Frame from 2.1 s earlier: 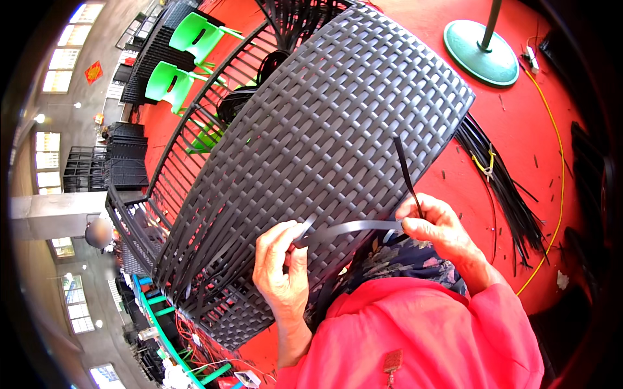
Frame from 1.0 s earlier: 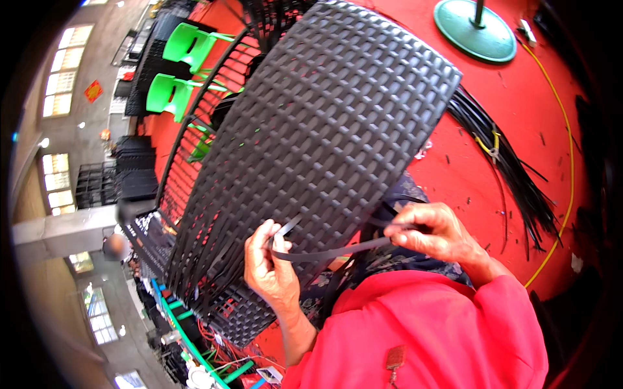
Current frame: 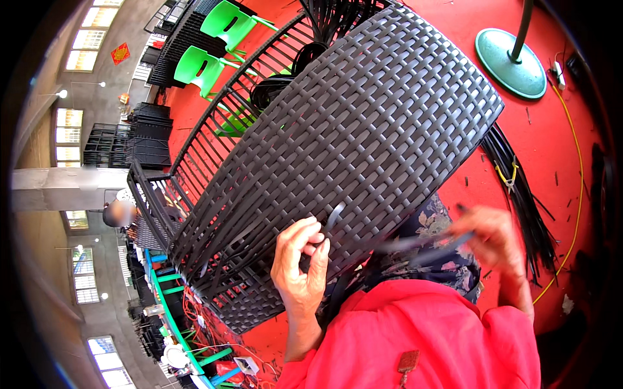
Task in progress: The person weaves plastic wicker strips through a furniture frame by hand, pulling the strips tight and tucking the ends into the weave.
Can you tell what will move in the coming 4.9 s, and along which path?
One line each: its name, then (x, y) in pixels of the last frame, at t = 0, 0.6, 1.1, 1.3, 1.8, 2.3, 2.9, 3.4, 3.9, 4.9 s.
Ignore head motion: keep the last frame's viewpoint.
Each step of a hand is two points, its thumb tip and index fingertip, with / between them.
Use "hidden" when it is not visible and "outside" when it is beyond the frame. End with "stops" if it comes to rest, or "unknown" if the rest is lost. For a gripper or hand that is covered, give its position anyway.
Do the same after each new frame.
long dark plastic wicker strip: (375, 245) (363, 219) (353, 207) (352, 202) (344, 207) (348, 204) (350, 202) (306, 234) (315, 242) (321, 229)
left hand: (325, 240)/(313, 223) (398, 254)/(402, 236) (325, 238)/(317, 226) (344, 237)/(322, 222) (336, 228)/(320, 217) (334, 224)/(323, 220) (333, 220)/(327, 219) (287, 239)/(287, 242) (305, 258)/(295, 249) (307, 234)/(305, 234)
right hand: (461, 239)/(450, 229) (415, 215)/(409, 205) (388, 201)/(390, 195) (382, 195)/(390, 193) (369, 188)/(374, 186) (378, 194)/(387, 191) (376, 193)/(379, 186) (345, 205)/(330, 192) (331, 241)/(343, 232) (336, 224)/(339, 216)

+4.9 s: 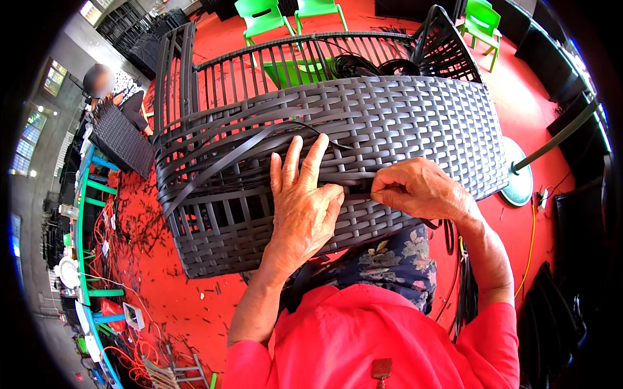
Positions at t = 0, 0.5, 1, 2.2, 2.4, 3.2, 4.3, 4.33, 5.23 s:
long dark plastic wicker strip: (357, 196) (353, 190) (351, 191) (309, 204) (307, 203) (276, 219) (237, 225) (239, 225) (200, 225)
left hand: (339, 195)/(333, 195) (335, 196)/(332, 193) (337, 195)/(332, 192) (291, 205)/(292, 201) (294, 206)/(294, 199) (260, 228)/(254, 217) (222, 228)/(223, 226) (222, 227)/(222, 222) (184, 229)/(186, 229)
right hand: (380, 197)/(379, 193) (372, 194)/(372, 192) (368, 193)/(365, 184) (323, 205)/(329, 199) (320, 204)/(321, 196) (296, 223)/(306, 220) (255, 222)/(259, 220) (257, 220)/(263, 218) (219, 222)/(217, 211)

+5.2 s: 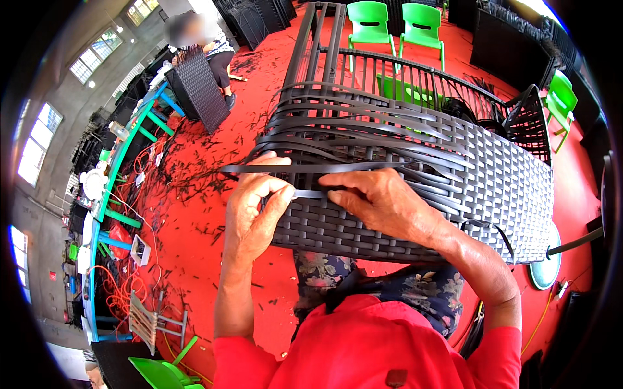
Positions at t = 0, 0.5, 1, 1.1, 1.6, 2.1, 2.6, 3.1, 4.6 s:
long dark plastic wicker strip: (309, 194) (315, 192) (285, 181) (275, 179) (283, 185) (282, 190) (275, 184) (257, 194) (287, 179)
left hand: (289, 192)/(288, 192) (295, 191)/(303, 180) (262, 178)/(265, 183) (250, 176)/(255, 181) (263, 186)/(265, 173) (267, 189)/(266, 170) (263, 181)/(263, 182) (231, 190)/(231, 190) (286, 192)/(315, 179)
right hand: (334, 199)/(332, 188) (330, 196)/(339, 197) (314, 181)/(317, 172) (303, 182)/(302, 173) (301, 187)/(313, 194) (296, 190)/(307, 196) (280, 181)/(293, 178) (307, 54)/(285, 72) (275, 172)/(273, 171)

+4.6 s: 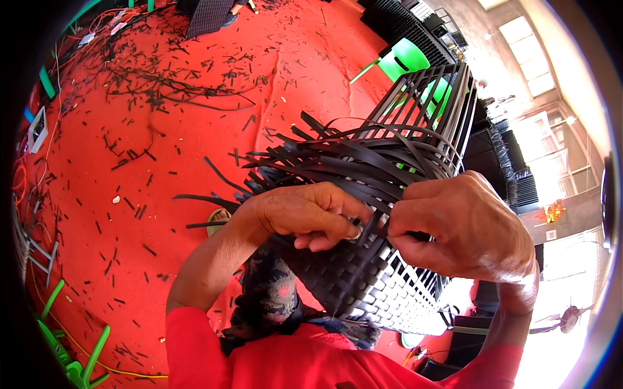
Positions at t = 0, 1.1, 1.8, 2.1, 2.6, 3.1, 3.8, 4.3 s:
long dark plastic wicker strip: (378, 230) (373, 231) (326, 199) (353, 204) (345, 213) (311, 201) (329, 206) (307, 206)
left hand: (354, 235)/(374, 230) (365, 233)/(358, 238) (306, 188)/(318, 204) (338, 213)/(354, 213) (336, 216)/(339, 226) (301, 196)/(298, 205) (319, 206)/(337, 210) (290, 192)/(284, 201)
right hand: (405, 235)/(406, 234) (391, 231)/(388, 220) (345, 206)/(336, 192) (371, 199)/(368, 198) (366, 217)/(362, 208) (335, 208)/(333, 199) (347, 205)/(344, 206) (349, 248)/(340, 223)

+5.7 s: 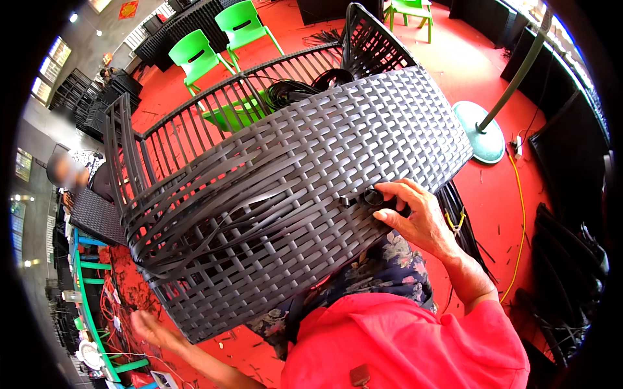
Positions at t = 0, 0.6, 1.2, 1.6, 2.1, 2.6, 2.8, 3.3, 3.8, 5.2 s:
long dark plastic wicker strip: (362, 198) (366, 192) (338, 200) (363, 201) (360, 206) (355, 211) (339, 197) (337, 205) (341, 202) (363, 207)
left hand: (142, 312)/(140, 308) (333, 227)/(329, 203) (337, 224)/(334, 215) (343, 216)/(343, 201) (330, 215)/(338, 202) (349, 232)/(343, 217) (330, 214)/(325, 214) (324, 211)/(312, 229) (313, 222)/(310, 217) (319, 235)/(308, 226)
right hand: (375, 217)/(379, 187) (366, 195)/(363, 190) (354, 205)/(345, 189) (371, 206)/(361, 198) (388, 211)/(384, 205) (370, 208)/(360, 196) (371, 157)/(355, 156) (359, 199)/(351, 188) (348, 205)/(348, 192) (360, 207)/(357, 195)

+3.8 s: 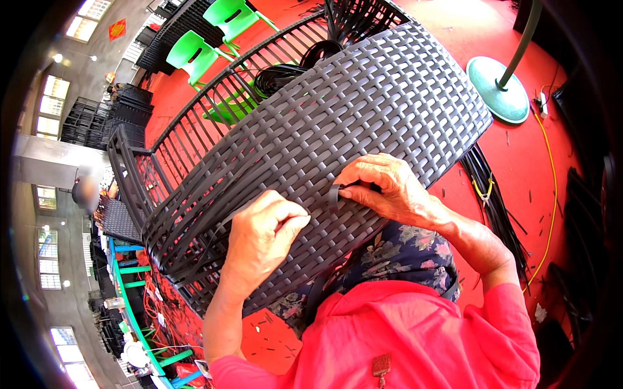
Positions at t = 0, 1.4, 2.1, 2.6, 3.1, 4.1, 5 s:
long dark plastic wicker strip: (334, 194) (360, 197) (355, 198) (321, 211) (305, 220) (300, 234) (300, 233)
left hand: (306, 219)/(302, 214) (318, 228)/(301, 223) (321, 229)/(313, 210) (302, 253)/(302, 250) (292, 235)/(282, 235) (280, 254)/(264, 263) (283, 253)/(265, 263)
right hand: (342, 197)/(340, 183) (358, 196)/(352, 184) (356, 195)/(349, 185) (357, 191)/(344, 187) (363, 204)/(348, 192) (377, 221)/(362, 208) (385, 223)/(370, 212)

